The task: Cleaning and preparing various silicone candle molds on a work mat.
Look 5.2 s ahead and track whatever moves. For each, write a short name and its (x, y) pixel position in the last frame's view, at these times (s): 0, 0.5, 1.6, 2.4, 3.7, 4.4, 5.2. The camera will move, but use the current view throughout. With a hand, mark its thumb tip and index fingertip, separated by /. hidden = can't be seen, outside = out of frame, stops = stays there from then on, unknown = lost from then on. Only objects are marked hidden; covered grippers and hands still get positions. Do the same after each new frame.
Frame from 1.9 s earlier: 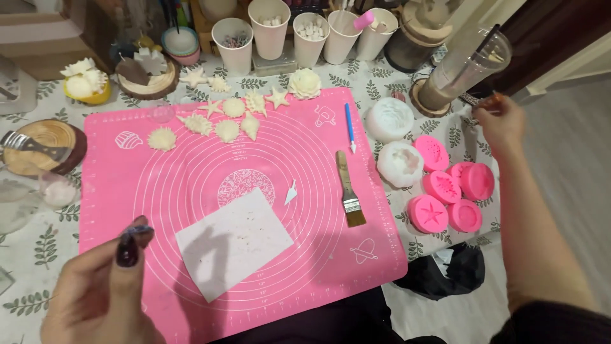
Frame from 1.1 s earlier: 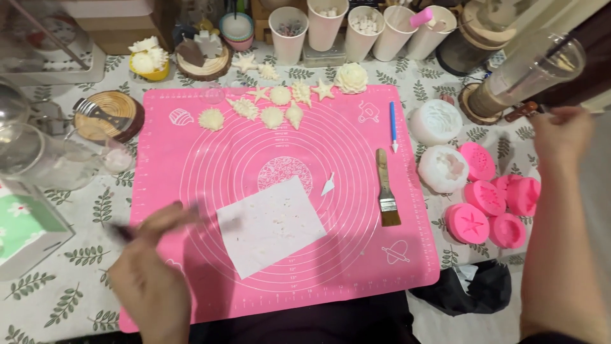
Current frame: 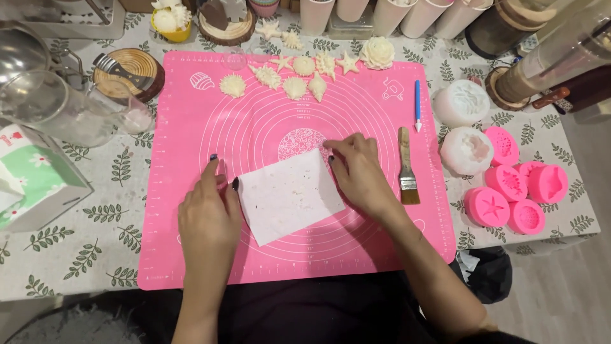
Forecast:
tissue with wax crumbs: (290, 195) (289, 198) (295, 176) (299, 183) (300, 207) (254, 199) (254, 199)
small white plastic scraper: (349, 157) (349, 157) (349, 157) (349, 157) (349, 157) (350, 160) (331, 112)
left hand: (231, 187)/(217, 160) (235, 193)/(220, 170) (265, 187)/(253, 166) (254, 195)/(247, 176) (243, 228)/(245, 215) (210, 187)/(194, 173) (326, 99)/(342, 75)
right hand: (335, 161)/(327, 146) (322, 164)/(322, 156) (322, 179)/(325, 179) (340, 179)/(340, 178) (351, 206)/(349, 205) (360, 161)/(354, 153) (342, 111)/(341, 106)

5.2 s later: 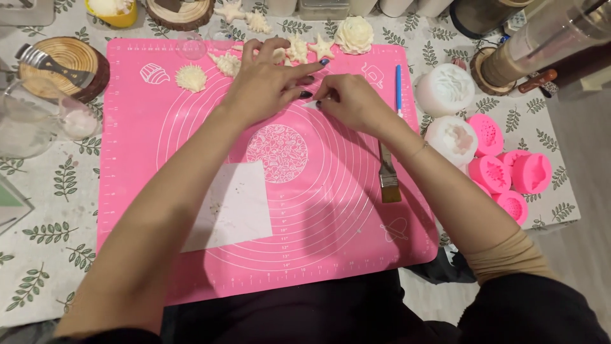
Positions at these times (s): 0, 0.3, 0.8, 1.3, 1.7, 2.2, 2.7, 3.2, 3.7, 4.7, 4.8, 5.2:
small white plastic scraper: (311, 104) (311, 130) (319, 199) (293, 96) (286, 108) (285, 109) (292, 116) (300, 125) (329, 158) (387, 223) (390, 228) (377, 234)
left hand: (305, 90)/(322, 62) (302, 92)/(319, 63) (301, 87)/(316, 65) (278, 85)/(273, 19) (281, 94)/(273, 21) (283, 94)/(274, 27) (289, 95)/(274, 27) (303, 119)/(294, 52) (311, 125)/(293, 55) (364, 179)/(373, 106) (372, 186)/(385, 110) (385, 208)/(414, 135)
right hand: (324, 103)/(322, 97) (324, 127)/(323, 123) (326, 191)/(328, 185) (303, 94)/(304, 88) (297, 105)/(297, 101) (294, 109)/(292, 105) (313, 177)/(304, 174) (305, 129)/(307, 124) (328, 213)/(319, 208) (393, 224)/(396, 223) (393, 233)/(397, 233) (380, 241)/(386, 248)

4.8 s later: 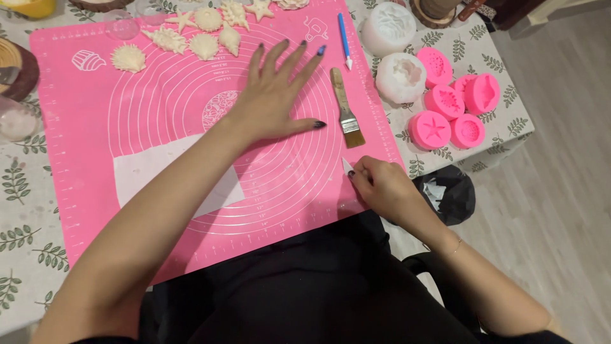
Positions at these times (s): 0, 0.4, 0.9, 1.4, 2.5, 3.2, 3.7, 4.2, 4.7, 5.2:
small white plastic scraper: (347, 166) (337, 175) (310, 172) (293, 158) (264, 169) (262, 179) (209, 169) (166, 160) (150, 163) (156, 147)
left hand: (324, 132)/(319, 51) (342, 152)/(353, 71) (339, 153)/(350, 68) (333, 151)/(345, 68) (265, 204)/(224, 120) (266, 193)/(240, 110) (205, 184)/(148, 91) (130, 176)/(121, 164) (154, 173)/(146, 161) (131, 177)/(127, 170)
right hand: (353, 173)/(358, 173) (344, 184)/(351, 190) (316, 181)/(325, 190) (299, 166)/(306, 173) (275, 171)/(285, 166) (272, 180)/(279, 175) (223, 170)/(236, 167) (181, 160)/(193, 151) (165, 169)/(162, 159) (174, 145)/(180, 137)

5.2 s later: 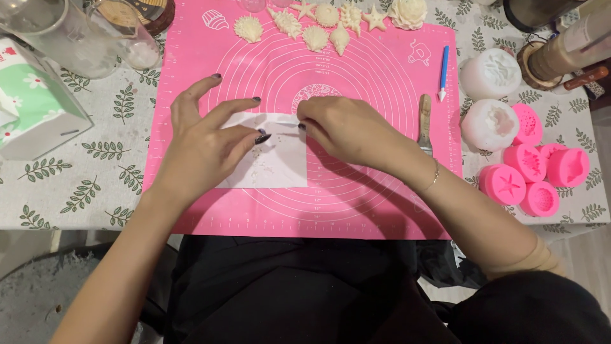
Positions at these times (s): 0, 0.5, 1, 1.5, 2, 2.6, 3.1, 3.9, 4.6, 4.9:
tissue with wax crumbs: (267, 157) (267, 157) (267, 157) (267, 157) (267, 157) (264, 157) (279, 147) (364, 129) (378, 83) (350, 95)
small white plastic scraper: (289, 125) (305, 116) (331, 125) (326, 132) (346, 126) stops
left hand: (255, 144)/(254, 136) (251, 148)/(242, 140) (246, 145)/(239, 145) (217, 139)/(221, 128) (202, 159)/(193, 143) (220, 164)/(216, 152) (222, 161)/(230, 152) (295, 132)/(305, 128) (326, 85)/(331, 82) (324, 90)/(316, 77)
right hand: (304, 129)/(309, 123) (325, 120)/(322, 115) (348, 130)/(346, 128) (340, 141)/(339, 138) (336, 150)/(349, 143) (304, 162)/(316, 146) (326, 156)/(318, 149) (415, 139)/(400, 135) (416, 89)/(404, 87) (380, 112)/(375, 109)

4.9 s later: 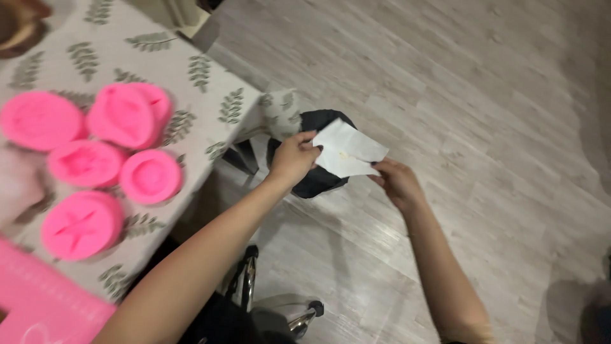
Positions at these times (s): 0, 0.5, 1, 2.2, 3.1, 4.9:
tissue with wax crumbs: (347, 151) (362, 149) (362, 149) hidden hidden hidden
clean white tissue: hidden hidden hidden hidden (189, 180) (28, 190)
bin with black liner: (315, 158) (346, 157) (347, 151) outside stops
left hand: (320, 149)/(313, 133) (315, 183)/(308, 151) (298, 197)/(296, 171) (56, 269)/(42, 263) (243, 185)/(252, 192) (66, 257)/(68, 248)
right hand: (377, 164)/(373, 160) (352, 182)/(359, 174) (330, 195)/(343, 173) (271, 197)/(249, 186) (395, 231)/(384, 218) (335, 197)/(335, 184)

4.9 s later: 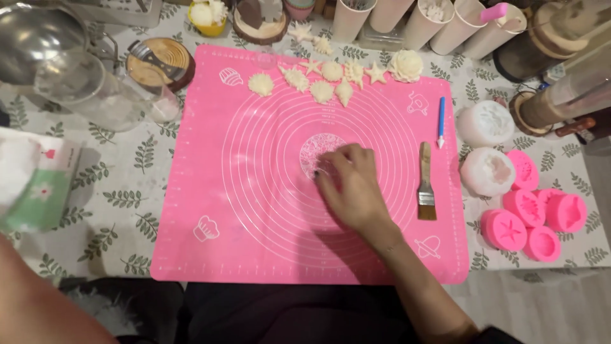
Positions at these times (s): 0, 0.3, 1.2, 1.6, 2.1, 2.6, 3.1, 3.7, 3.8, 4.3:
small white plastic scraper: (338, 157) (338, 157) (338, 157) (342, 158) (346, 159) (349, 160) (328, 145) (293, 138) (287, 142) (267, 178)
green and white tissue pack: (36, 182) (33, 179) (1, 154) stops
clean white tissue: (14, 172) (18, 139) outside (318, 133) (326, 140) (287, 112) (119, 167) (108, 170) (109, 171) (130, 181)
right hand: (326, 172)/(326, 159) (78, 206)/(26, 179) (30, 226)/outside (344, 158)/(328, 145) (357, 174)/(364, 155) (358, 169)/(359, 158) (331, 152)/(333, 142) (300, 140)/(303, 138) (295, 145)/(298, 144) (274, 182)/(274, 181)

